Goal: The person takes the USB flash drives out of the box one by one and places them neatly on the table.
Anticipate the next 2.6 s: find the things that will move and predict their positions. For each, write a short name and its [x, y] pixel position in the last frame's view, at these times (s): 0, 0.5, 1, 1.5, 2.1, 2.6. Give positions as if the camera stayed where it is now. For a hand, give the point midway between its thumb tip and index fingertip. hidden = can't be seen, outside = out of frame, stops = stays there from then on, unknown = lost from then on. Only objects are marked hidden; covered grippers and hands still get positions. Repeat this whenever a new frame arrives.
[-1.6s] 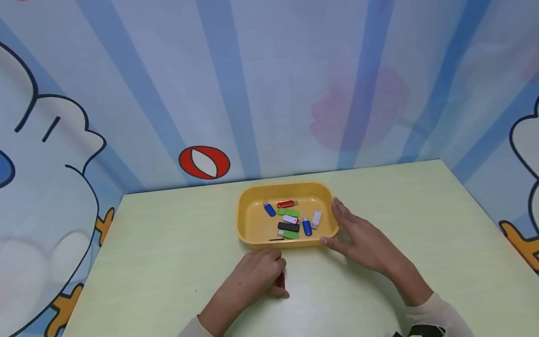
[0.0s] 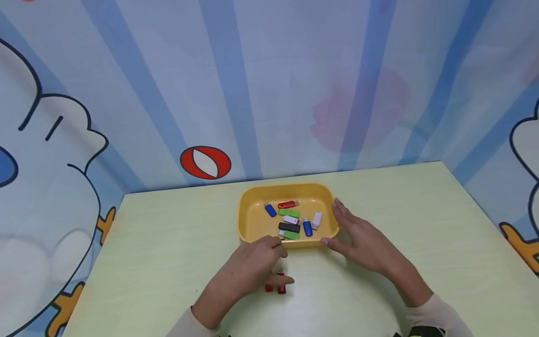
left hand: [287, 263] [286, 244] [283, 232] [278, 221] [272, 211] [272, 207]

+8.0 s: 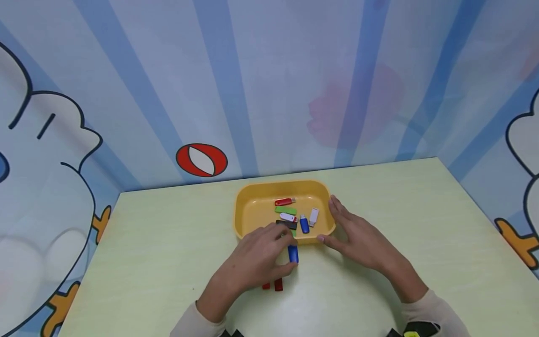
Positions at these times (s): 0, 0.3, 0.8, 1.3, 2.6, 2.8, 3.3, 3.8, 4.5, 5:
blue USB flash drive: [293, 253] [294, 257] [295, 269] [294, 272] [293, 276] stops
left hand: [293, 249] [295, 253] [297, 264] [296, 267] [293, 271] [293, 271] [293, 272] [292, 270] [293, 252] [289, 241]

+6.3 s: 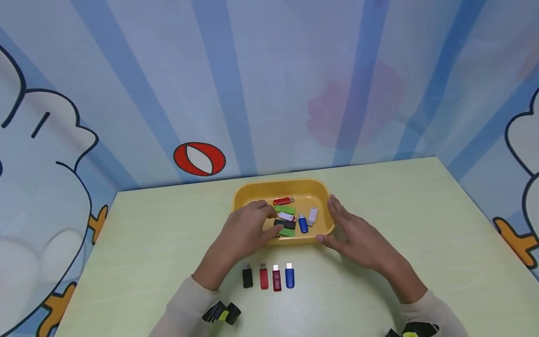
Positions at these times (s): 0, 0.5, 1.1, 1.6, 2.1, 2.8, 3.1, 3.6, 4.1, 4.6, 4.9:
green USB flash drive: [286, 232] [286, 232] [286, 232] [286, 232] hidden hidden hidden hidden [285, 225] [284, 220] [285, 220]
left hand: [277, 220] [278, 216] [280, 220] [286, 223] [289, 222] [291, 222] [290, 221] [288, 219] [286, 214] stops

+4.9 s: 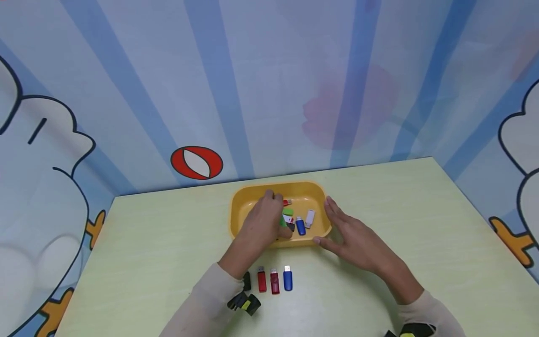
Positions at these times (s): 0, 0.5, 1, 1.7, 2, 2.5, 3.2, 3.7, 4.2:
green USB flash drive: [282, 222] [283, 224] [284, 227] [285, 232] [287, 236] [291, 242] [295, 247] [297, 252] [302, 260]
left hand: [285, 214] [286, 217] [288, 221] [289, 226] [290, 231] [294, 236] [298, 240] [299, 244] [303, 254]

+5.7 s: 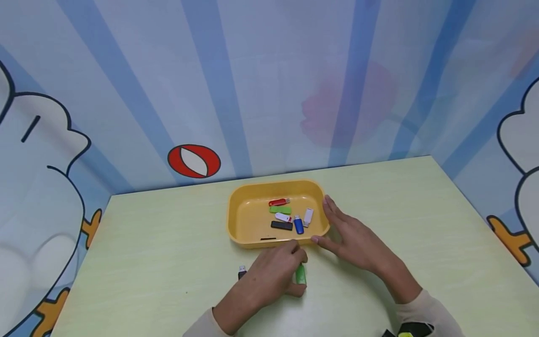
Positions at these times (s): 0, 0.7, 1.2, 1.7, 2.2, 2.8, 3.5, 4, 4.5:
left hand: [303, 268] [301, 272] [301, 272] [300, 272] [301, 271] [301, 261] [299, 245] [295, 232] [290, 224]

